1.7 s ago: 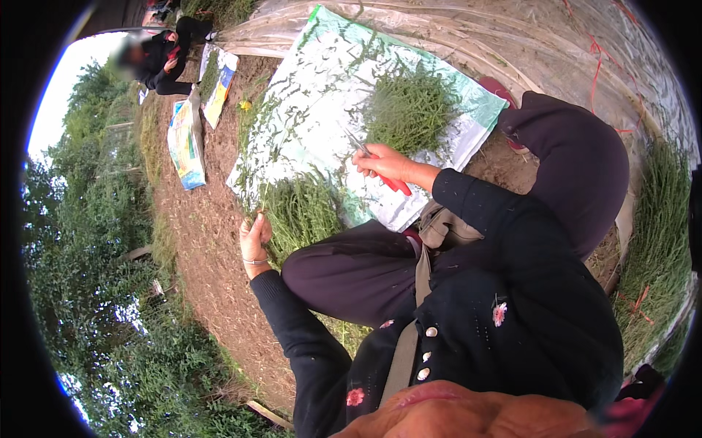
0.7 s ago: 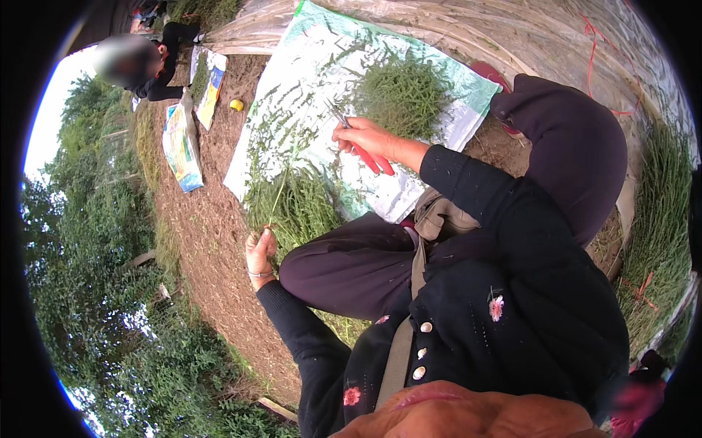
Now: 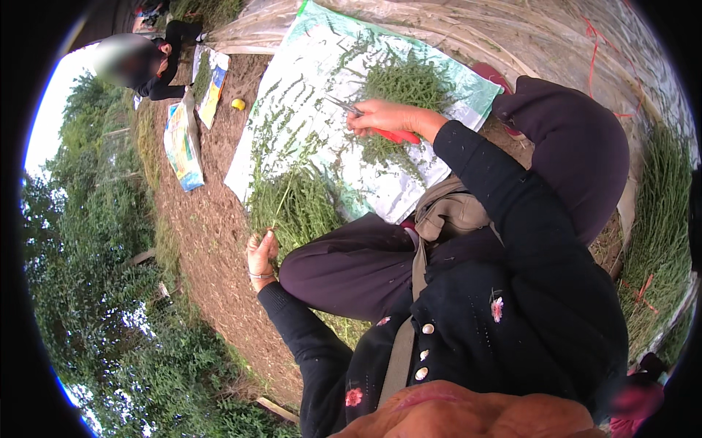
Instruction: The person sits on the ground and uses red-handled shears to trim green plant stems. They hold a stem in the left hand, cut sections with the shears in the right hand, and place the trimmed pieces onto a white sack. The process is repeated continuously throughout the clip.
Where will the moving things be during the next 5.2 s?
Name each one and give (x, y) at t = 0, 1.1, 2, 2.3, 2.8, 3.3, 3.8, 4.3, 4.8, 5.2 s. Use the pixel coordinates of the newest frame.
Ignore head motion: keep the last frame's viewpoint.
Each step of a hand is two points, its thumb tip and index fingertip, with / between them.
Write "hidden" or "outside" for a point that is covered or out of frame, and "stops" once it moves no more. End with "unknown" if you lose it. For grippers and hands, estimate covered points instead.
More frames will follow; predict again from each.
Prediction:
red-handled shears: (370, 122) (357, 139) (345, 171) (348, 175) (342, 178) (344, 172) (346, 181) (340, 185) (359, 160) (369, 154)
bunch of green plant stems: (281, 195) (273, 187) (286, 181) (286, 181) (290, 180) (289, 180) (289, 182) (292, 186) (293, 190) (295, 192)
left hand: (269, 233)/(270, 230) (273, 215)/(272, 210) (286, 206)/(285, 200) (286, 207)/(286, 202) (289, 207)/(290, 202) (289, 207)/(290, 204) (289, 207)/(290, 203) (291, 210)/(293, 205) (285, 218)/(287, 214) (289, 217)/(290, 213)
right hand: (351, 124)/(353, 129) (336, 137)/(338, 149) (325, 171)/(331, 181) (329, 171)/(337, 185) (320, 173)/(329, 186) (322, 167)/(329, 182) (327, 174)/(334, 190) (317, 178)/(325, 191) (341, 156)/(347, 171) (346, 158)/(358, 169)

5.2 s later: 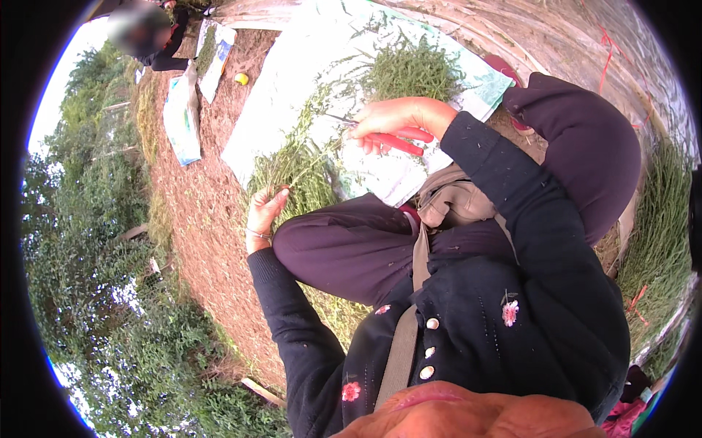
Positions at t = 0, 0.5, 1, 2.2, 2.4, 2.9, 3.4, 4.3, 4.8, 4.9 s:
red-handled shears: (375, 131) (366, 136) (371, 125) (369, 120) (375, 112) (373, 97) (363, 81) (371, 122) (374, 124) (380, 142)
bunch of green plant stems: (294, 166) (294, 164) (288, 166) (291, 169) (287, 170) (292, 177) (273, 169) (265, 161) stops
left hand: (286, 192)/(288, 189) (289, 189)/(290, 183) (283, 186)/(281, 183) (283, 190)/(279, 190) (282, 192)/(277, 190) (287, 193)/(284, 183) (279, 188)/(278, 182) (273, 185)/(273, 178) (276, 181)/(276, 173) (276, 178)/(278, 172)
right hand: (351, 134)/(363, 146) (339, 135)/(352, 145) (350, 128)/(361, 138) (346, 121)/(358, 132) (352, 114)/(363, 123) (359, 113)/(368, 114) (339, 85)/(352, 94) (353, 129)/(356, 134) (353, 127)/(360, 134) (360, 145)/(366, 151)

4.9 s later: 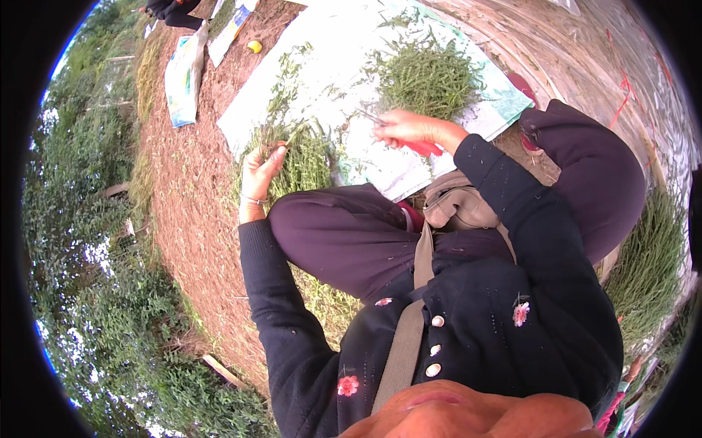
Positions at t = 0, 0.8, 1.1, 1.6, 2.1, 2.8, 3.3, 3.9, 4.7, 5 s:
red-handled shears: (396, 132) (379, 137) (401, 135) (405, 148) (340, 146) (391, 132) (399, 132) (414, 123) stops
bunch of green plant stems: (276, 127) (256, 129) (205, 175) (232, 258) (212, 247) (206, 334) hidden hidden hidden hidden
left hand: (281, 150)/(284, 144) (263, 133)/(270, 137) (191, 165)/(201, 152) (216, 246)/(220, 247) (184, 247)/(185, 242) (215, 328)/(212, 331) (335, 254)/(326, 255) (311, 261)/(307, 257) (341, 251)/(335, 253) (333, 248)/(333, 252)
right hand: (375, 132)/(379, 139) (354, 129)/(358, 136) (379, 132)/(384, 135) (385, 148)/(392, 152) (317, 144)/(321, 147) (368, 130)/(372, 134) (379, 132)/(385, 136) (392, 120)/(395, 126) (394, 127)/(399, 133) (395, 127)/(400, 132)

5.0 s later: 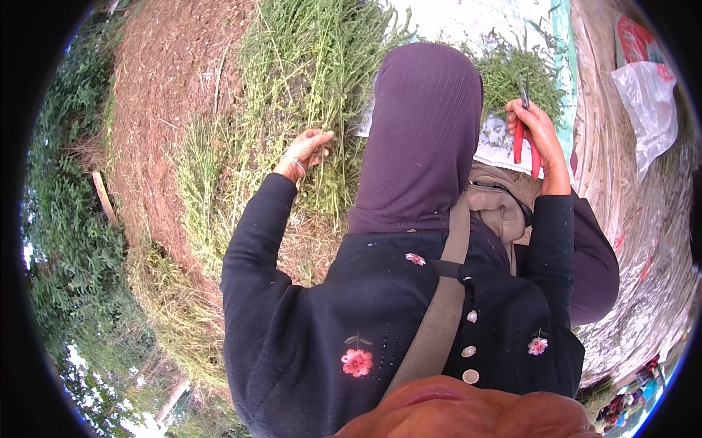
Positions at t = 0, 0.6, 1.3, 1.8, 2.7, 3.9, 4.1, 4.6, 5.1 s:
red-handled shears: (525, 123) (529, 123) (529, 123) (529, 115) (542, 106) (550, 109) (367, 112) (336, 141) (337, 148)
bunch of green plant stems: hidden (319, 113) (280, 91) (249, 103) (117, 73) (271, 99) (301, 116) (306, 138) (187, 135)
left hand: (331, 133)/(324, 136) (321, 139)/(320, 138) (276, 121)/(281, 122) (213, 131)/(214, 126) unknown
right hand: (516, 105)/(508, 109) (520, 103)/(512, 108) (519, 104)/(512, 107) (518, 100)/(510, 103) (536, 86)/(524, 88) (542, 83)/(519, 80) (335, 96)/(324, 95) (308, 131)/(313, 132) (304, 134)/(314, 122)

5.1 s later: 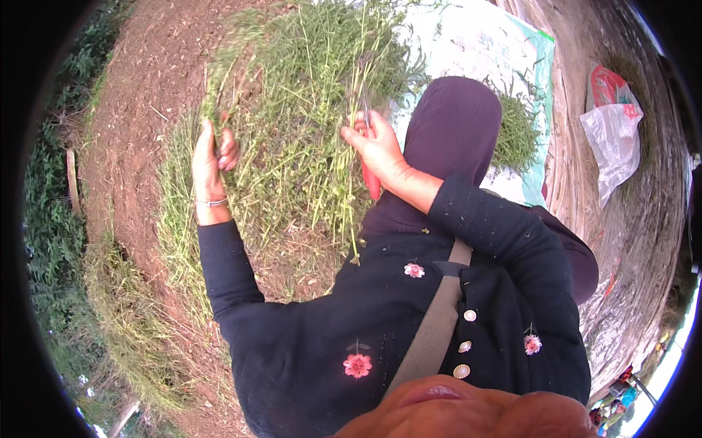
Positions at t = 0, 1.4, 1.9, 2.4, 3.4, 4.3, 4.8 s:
red-handled shears: (370, 151) (515, 132) (514, 125) (519, 123) (520, 124) (520, 131) (503, 125)
bunch of green plant stems: (217, 104) (536, 47) (523, 53) (516, 57) (518, 73) (509, 50) (517, 65)
left hand: (204, 122)/(228, 115) (515, 52)/(513, 54) (501, 54)/(497, 56) (494, 57)/(492, 57) (494, 69)/(491, 70) (489, 54)/(486, 55) (500, 67)/(497, 70)
right hand: (342, 132)/(351, 124) (521, 119)/(509, 113) (517, 110)/(507, 109) (522, 107)/(511, 104) (526, 109)/(511, 110) (523, 115)/(509, 119) (507, 106)/(495, 109)

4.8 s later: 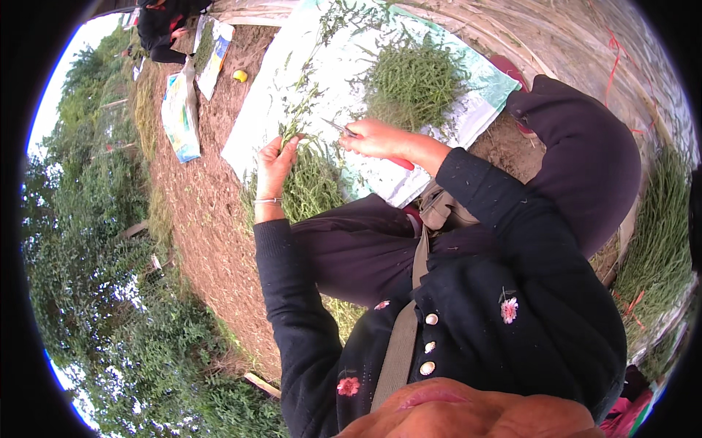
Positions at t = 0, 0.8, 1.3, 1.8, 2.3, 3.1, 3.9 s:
red-handled shears: (365, 143) (370, 115) (367, 112) (374, 113) (382, 110) (367, 120) (375, 110)
bunch of green plant stems: (296, 113) (308, 123) (313, 132) (256, 143) (237, 111) (262, 164) (269, 175)
left hand: (296, 140)/(301, 139) (301, 147)/(297, 151) (305, 150)/(303, 146) (252, 132)/(257, 120) (246, 145)/(257, 144) (254, 200)/(267, 207) (261, 206)/(274, 213)
right hand: (339, 142)/(347, 146) (342, 114)/(352, 121) (339, 109)/(353, 118) (348, 114)/(356, 119) (353, 110)/(356, 112) (343, 117)/(346, 127) (351, 102)/(355, 113)

